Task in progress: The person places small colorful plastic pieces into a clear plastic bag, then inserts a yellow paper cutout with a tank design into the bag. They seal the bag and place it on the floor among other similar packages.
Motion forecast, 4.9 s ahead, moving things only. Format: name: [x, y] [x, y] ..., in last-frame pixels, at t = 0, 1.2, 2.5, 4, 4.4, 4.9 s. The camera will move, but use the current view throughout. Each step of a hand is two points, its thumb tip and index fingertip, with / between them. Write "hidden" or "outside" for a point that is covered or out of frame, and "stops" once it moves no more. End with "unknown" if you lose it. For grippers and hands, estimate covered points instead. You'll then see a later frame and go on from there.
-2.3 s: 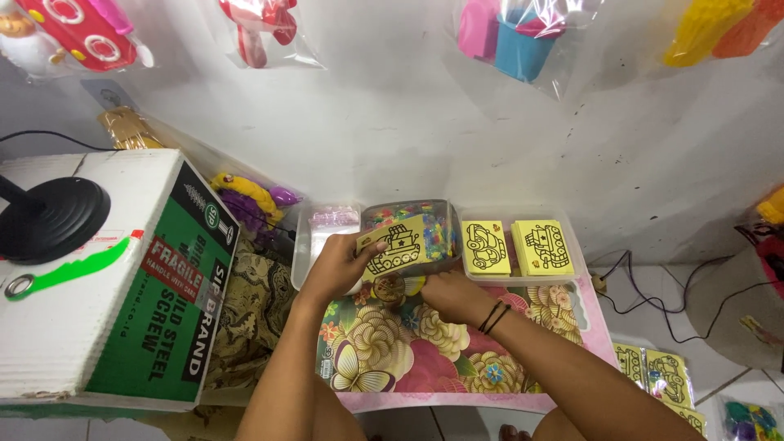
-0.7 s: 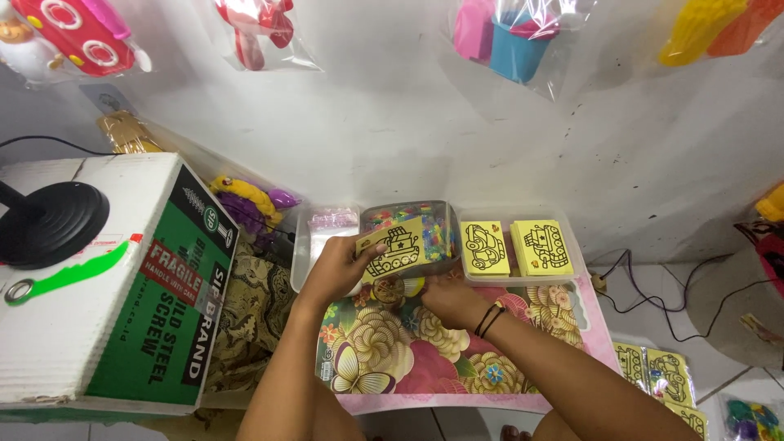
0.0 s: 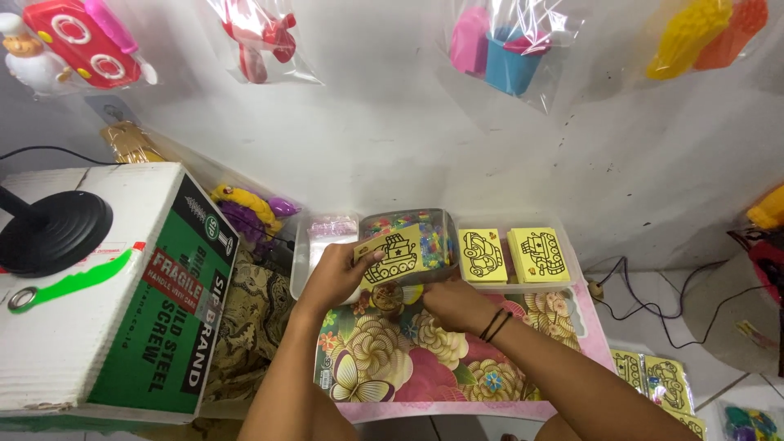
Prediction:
yellow tank card in clear plastic bag: [390, 255] [399, 260] [441, 284] stops
left hand: [376, 256]/[373, 263] [382, 258]/[377, 275] [441, 297]/[427, 279] stops
right hand: [440, 324]/[441, 311] [486, 244]/[483, 238] [462, 287]/[459, 279] [469, 287]/[463, 278] [470, 288]/[465, 279] [475, 280]/[470, 270]

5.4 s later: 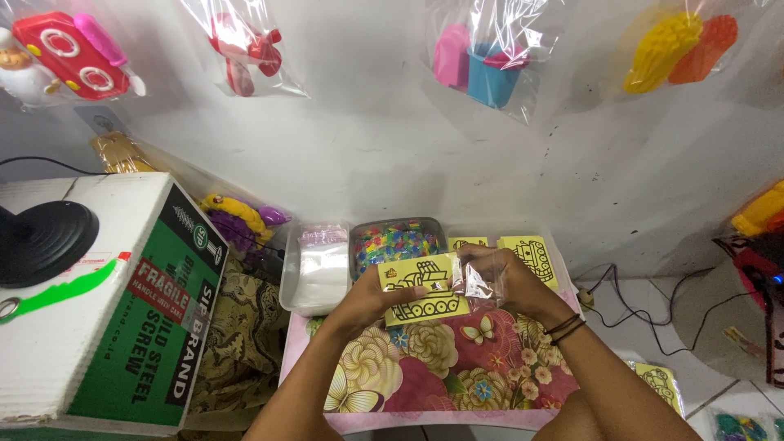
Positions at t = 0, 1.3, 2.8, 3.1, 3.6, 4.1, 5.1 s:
yellow tank card in clear plastic bag: [424, 289] [426, 287] [427, 284] [428, 284] [426, 272] [431, 279] [432, 277]
right hand: [463, 301]/[457, 285] [454, 292]/[448, 289] [455, 290]/[453, 304] [460, 278]/[449, 298] [469, 268]/[491, 279] [442, 305]/[456, 255] [451, 295]/[447, 274]

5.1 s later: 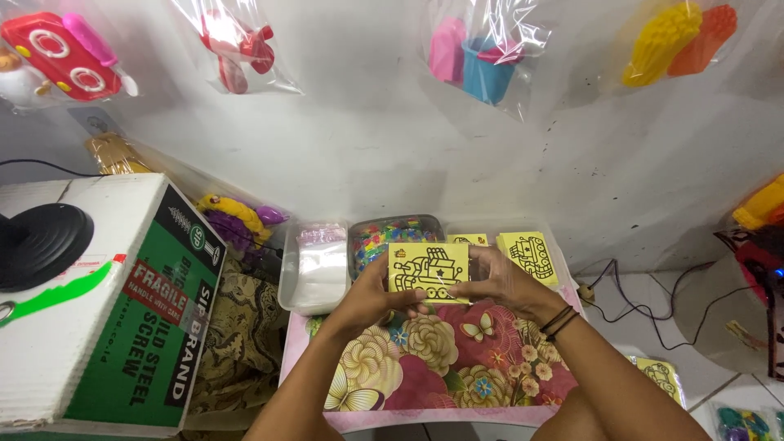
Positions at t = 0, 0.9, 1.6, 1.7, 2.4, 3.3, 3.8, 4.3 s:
yellow tank card in clear plastic bag: [429, 273] [437, 279] [432, 273] [433, 271] [429, 270] [361, 236] stops
left hand: [420, 297]/[416, 266] [426, 303]/[425, 265] [424, 293]/[421, 270] [424, 294]/[420, 270] [420, 294]/[414, 273] [361, 256]/[350, 242] [361, 258]/[352, 243] [362, 259]/[355, 246]
right hand: [448, 291]/[444, 270] [444, 294]/[442, 257] [455, 270]/[456, 265] [459, 262]/[467, 264] [462, 260]/[465, 261] [440, 285]/[439, 268] [426, 289]/[424, 267] [433, 279]/[437, 278]

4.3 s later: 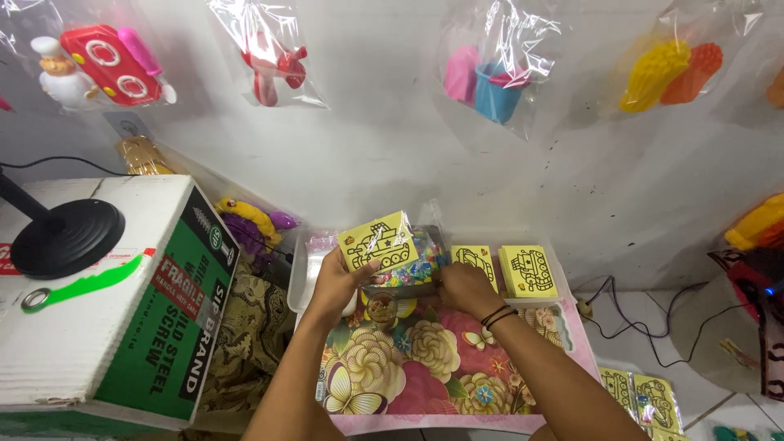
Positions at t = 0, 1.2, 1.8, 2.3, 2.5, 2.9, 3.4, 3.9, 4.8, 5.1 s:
yellow tank card in clear plastic bag: [377, 246] [406, 252] [418, 263] [434, 286] [430, 288] [424, 294] [436, 303] [439, 300] [446, 311] [446, 313]
bunch of small colorful plastic pieces: hidden [481, 243] [483, 246] [474, 263] [467, 267] [452, 280] [444, 290] [433, 285] [431, 298] [429, 300]
left hand: [375, 265]/[368, 252] [404, 271]/[393, 260] [414, 281]/[407, 268] [431, 306]/[424, 292] [425, 306]/[422, 296] [419, 313]/[419, 297] [428, 322]/[425, 302] [432, 319]/[430, 301] [435, 332]/[432, 308] [435, 333]/[432, 308]
right hand: [441, 287]/[445, 286] [489, 240]/[499, 213] [494, 245]/[494, 230] [489, 261]/[487, 246] [483, 268]/[472, 257] [471, 278]/[476, 264] [459, 292]/[468, 258] [448, 288]/[450, 283] [457, 300]/[463, 296] [451, 300]/[464, 300]

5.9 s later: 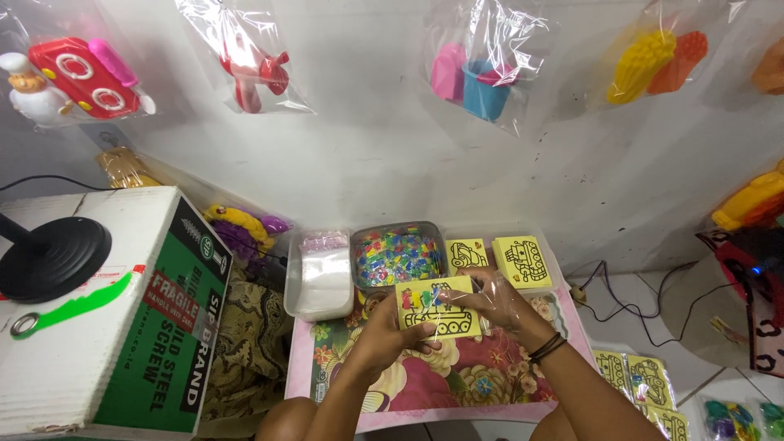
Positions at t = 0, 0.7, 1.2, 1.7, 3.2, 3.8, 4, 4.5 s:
yellow tank card in clear plastic bag: [437, 309] [408, 280] [432, 272] [427, 314] [425, 304] stops
bunch of small colorful plastic pieces: [423, 298] [392, 283] [414, 275] [420, 328] stops
left hand: [429, 329]/[424, 301] [406, 303]/[397, 288] [408, 291]/[395, 283] [419, 309]/[412, 285] [418, 303]/[398, 275] [424, 305]/[409, 281] stops
right hand: [447, 299]/[450, 294] [502, 242]/[462, 283] [445, 285]/[456, 290] [446, 320]/[461, 325] [439, 313]/[447, 244] [437, 310]/[450, 243] [432, 308]/[450, 243] [446, 310]/[449, 244]

